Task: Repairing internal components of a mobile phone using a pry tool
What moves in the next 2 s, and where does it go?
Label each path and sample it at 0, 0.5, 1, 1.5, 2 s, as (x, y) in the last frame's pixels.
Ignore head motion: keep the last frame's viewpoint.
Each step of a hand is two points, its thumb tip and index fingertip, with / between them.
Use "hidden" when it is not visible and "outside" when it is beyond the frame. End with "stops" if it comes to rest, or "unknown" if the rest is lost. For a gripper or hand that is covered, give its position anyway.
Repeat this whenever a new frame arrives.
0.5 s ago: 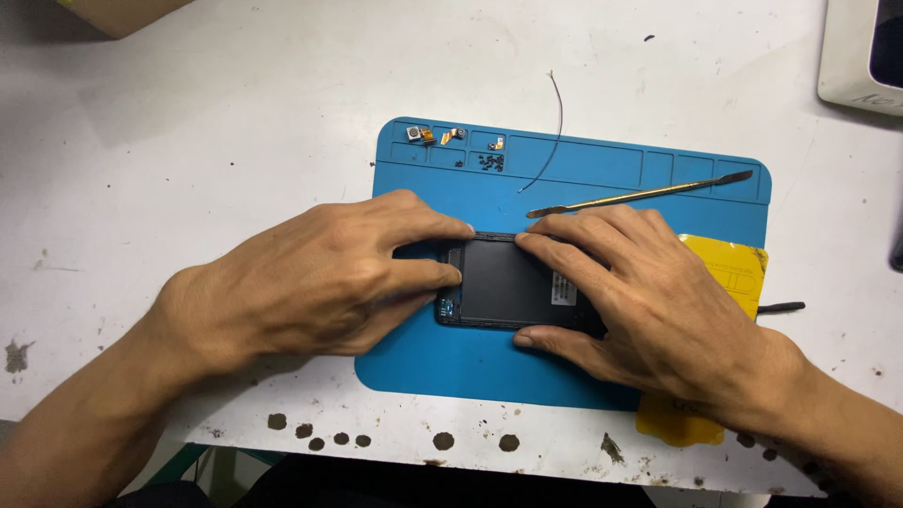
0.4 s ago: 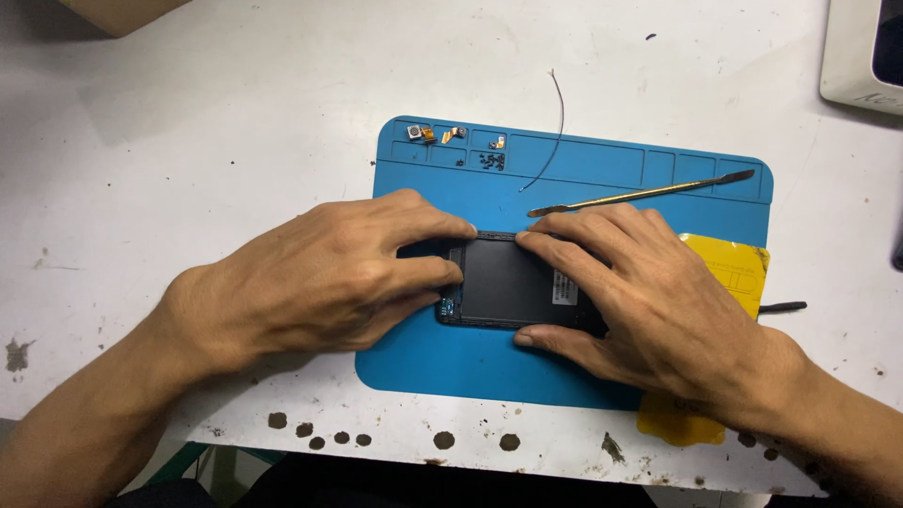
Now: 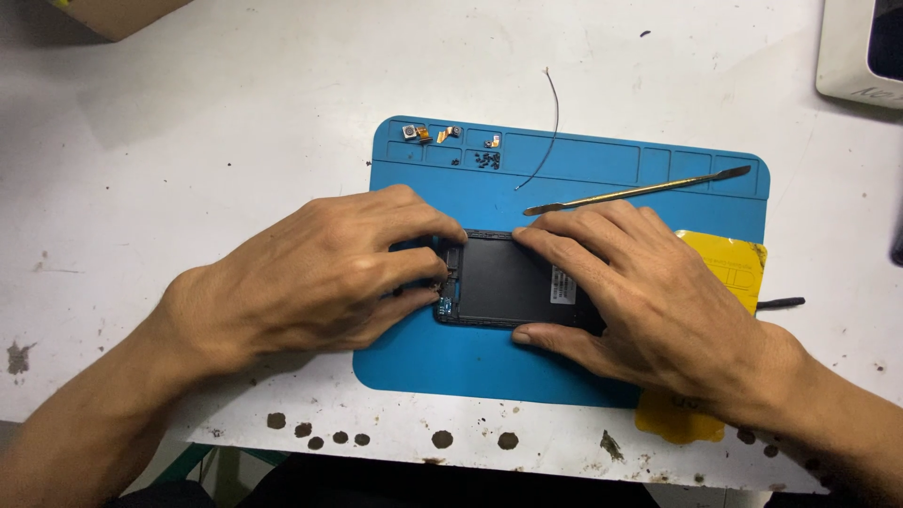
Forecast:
black disassembled mobile phone: (523, 279) (525, 277) (525, 278) (549, 285) (558, 283)
left hand: (434, 290)/(437, 272) (425, 286)/(428, 281) (435, 273)/(455, 254) (437, 272)/(464, 268) (445, 266)/(453, 243)
right hand: (515, 338)/(521, 234) (518, 338)/(520, 233) (515, 338)/(522, 235) (554, 339)/(529, 261) (585, 302)/(557, 270)

